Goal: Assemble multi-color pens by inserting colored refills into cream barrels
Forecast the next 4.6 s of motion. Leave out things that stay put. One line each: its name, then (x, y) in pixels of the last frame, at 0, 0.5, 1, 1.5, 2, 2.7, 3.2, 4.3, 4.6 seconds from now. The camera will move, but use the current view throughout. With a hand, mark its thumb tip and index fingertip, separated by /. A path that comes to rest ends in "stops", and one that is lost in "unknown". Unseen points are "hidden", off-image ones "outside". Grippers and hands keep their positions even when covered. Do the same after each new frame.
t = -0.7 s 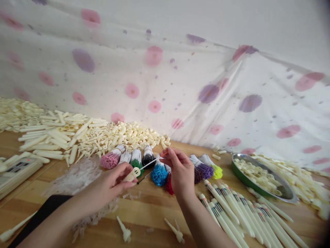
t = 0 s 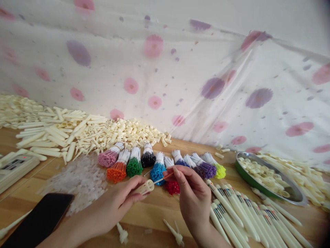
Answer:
cream slotted pen barrel: (144, 188) (145, 190) (144, 192) (146, 194) (144, 190) (143, 200) (147, 206) (139, 189) (116, 160)
orange refill: (164, 178) (164, 180) (160, 183) (157, 184) (154, 183) hidden hidden hidden hidden
left hand: (143, 192)/(150, 186) (142, 195)/(150, 186) (143, 196)/(152, 186) (145, 198)/(154, 191) (143, 195)/(150, 191) (141, 202)/(150, 195) (147, 211)/(157, 204) (140, 194)/(143, 192) (121, 163)/(119, 161)
right hand: (176, 171)/(173, 171) (181, 171)/(176, 171) (170, 175)/(165, 177) (164, 179)/(159, 182) (156, 182)/(152, 184) (155, 202)/(150, 209) (160, 202)/(158, 217) (153, 195)/(148, 190) (157, 170)/(156, 172)

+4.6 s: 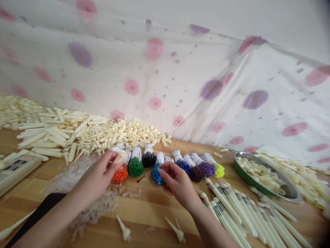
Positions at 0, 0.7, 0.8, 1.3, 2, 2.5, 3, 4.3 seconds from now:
cream slotted pen barrel: (119, 160) (128, 186) (129, 186) (141, 185) (150, 196) (151, 199) (153, 201) (156, 202)
green refill: hidden hidden hidden (183, 188) (175, 200) (176, 204) (176, 204) (165, 197)
left hand: (124, 162)/(121, 161) (140, 173)/(135, 173) (140, 173)/(136, 173) (141, 186)/(143, 185) (143, 196)/(153, 194) (144, 197)/(155, 195) (144, 200)/(157, 197) (153, 208)/(160, 209)
right hand: (159, 169)/(157, 171) (136, 171)/(138, 171) (138, 172)/(139, 179) (194, 188)/(202, 197) (179, 199)/(189, 206) (179, 203)/(189, 209) (178, 201)/(187, 209) (180, 201)/(167, 196)

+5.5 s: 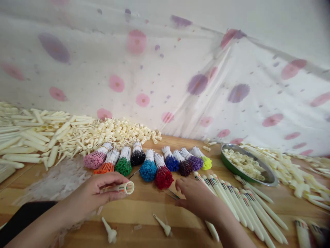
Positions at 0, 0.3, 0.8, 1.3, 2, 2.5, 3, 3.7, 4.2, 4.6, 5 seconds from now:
cream slotted pen barrel: (123, 188) (126, 195) (129, 221) (132, 224) (135, 221) (138, 208) (123, 180) (115, 171) (118, 175) (122, 179) (130, 187)
black refill: hidden hidden hidden hidden hidden hidden hidden hidden hidden (153, 176) (159, 187)
teal metal tweezers: (173, 195) (173, 197) (165, 210) (155, 216) (156, 215) (160, 209) (164, 196) (167, 203) stops
left hand: (123, 192)/(129, 186) (125, 201)/(131, 192) (132, 219)/(138, 236) (134, 222)/(143, 239) (135, 226)/(143, 222) (138, 215)/(147, 204) (128, 185)/(128, 176) (120, 173)/(118, 165) (122, 178)/(123, 173) (125, 182)/(128, 175) (126, 189)/(135, 183)
right hand: (177, 199)/(177, 192) (180, 196)/(176, 200) (174, 207)/(168, 205) (167, 217)/(159, 215) (166, 215)/(168, 228) (169, 210)/(163, 213) (165, 197)/(164, 197) (142, 152)/(145, 155) (140, 157)/(143, 155) (160, 175)/(165, 188) (170, 181)/(179, 196)

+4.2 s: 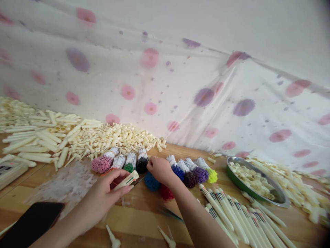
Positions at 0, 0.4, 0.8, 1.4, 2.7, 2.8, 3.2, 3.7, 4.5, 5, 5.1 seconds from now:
cream slotted pen barrel: (126, 181) (130, 186) (137, 194) (138, 198) (142, 205) (141, 205) (141, 208) (135, 199) (138, 206) stops
black refill: hidden (161, 185) (167, 197) (164, 201) (154, 207) (152, 206) hidden hidden hidden hidden hidden
teal metal tweezers: (174, 215) (174, 215) (174, 215) (174, 215) (174, 215) (174, 215) hidden hidden (162, 199) stops
left hand: (130, 184)/(131, 179) (132, 188)/(135, 182) (134, 196)/(143, 191) (135, 200)/(144, 195) (141, 208)/(152, 198) (142, 210)/(151, 201) (145, 215)/(154, 203) (134, 205)/(142, 193) (138, 210)/(147, 200) (139, 213)/(149, 199) (138, 214)/(147, 201)
right hand: (146, 164)/(149, 162) (168, 184)/(172, 198) (179, 191)/(187, 208) (173, 195)/(178, 211) (161, 194)/(164, 209) (167, 201)/(163, 203) (166, 205)/(159, 205) (168, 210)/(163, 212) (164, 203)/(161, 203) (162, 203)/(160, 205) (163, 203)/(161, 206)

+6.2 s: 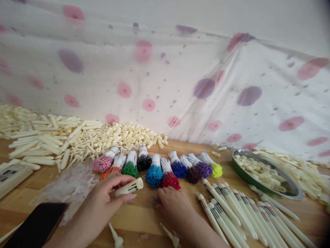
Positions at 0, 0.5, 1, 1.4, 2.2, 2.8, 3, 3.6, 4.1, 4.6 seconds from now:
cream slotted pen barrel: (129, 187) (130, 187) (134, 190) (147, 187) (136, 193) (140, 200) (142, 205) stops
light blue refill: hidden hidden hidden hidden (169, 195) (164, 204) (163, 207) (153, 210) (154, 207) (153, 207)
teal metal tweezers: (156, 200) (163, 216) (163, 216) (163, 216) (163, 216) (163, 216) (163, 216) hidden hidden hidden
left hand: (132, 192)/(135, 183) (134, 191)/(136, 183) (138, 193)/(140, 187) (153, 191)/(153, 187) (131, 193)/(138, 191) (132, 200)/(142, 198) (134, 202)/(144, 201) (138, 208)/(146, 205) (140, 211)/(147, 206) (141, 210)/(147, 206)
right hand: (160, 205)/(161, 201) (160, 167)/(162, 171) (161, 176)/(161, 170) (164, 179)/(164, 190) (185, 193)/(194, 206) (171, 201)/(181, 215) (168, 202)/(176, 218) (156, 207)/(159, 223) (161, 206)/(157, 214) (156, 205)/(149, 208)

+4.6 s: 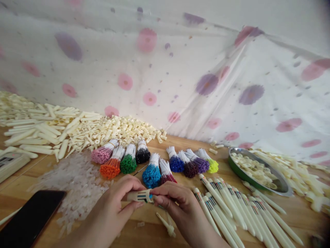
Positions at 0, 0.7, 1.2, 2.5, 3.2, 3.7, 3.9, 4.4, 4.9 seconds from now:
cream slotted pen barrel: (140, 196) (142, 197) (143, 201) (145, 206) (144, 203) (144, 198) (145, 196) (144, 195) hidden
left hand: (138, 199)/(144, 196) (132, 198)/(144, 194) (129, 201)/(143, 199) (133, 206)/(146, 204) (131, 201)/(147, 197) (131, 199)/(145, 195) (132, 196)/(146, 193) (131, 195)/(143, 195) unknown
right hand: (154, 195)/(147, 198) (151, 196)/(149, 210) (152, 201)/(153, 212) (158, 206)/(151, 217) (149, 204)/(149, 214) (147, 205)/(145, 206) (148, 200)/(147, 202) (147, 200)/(149, 201) (181, 163)/(179, 166)

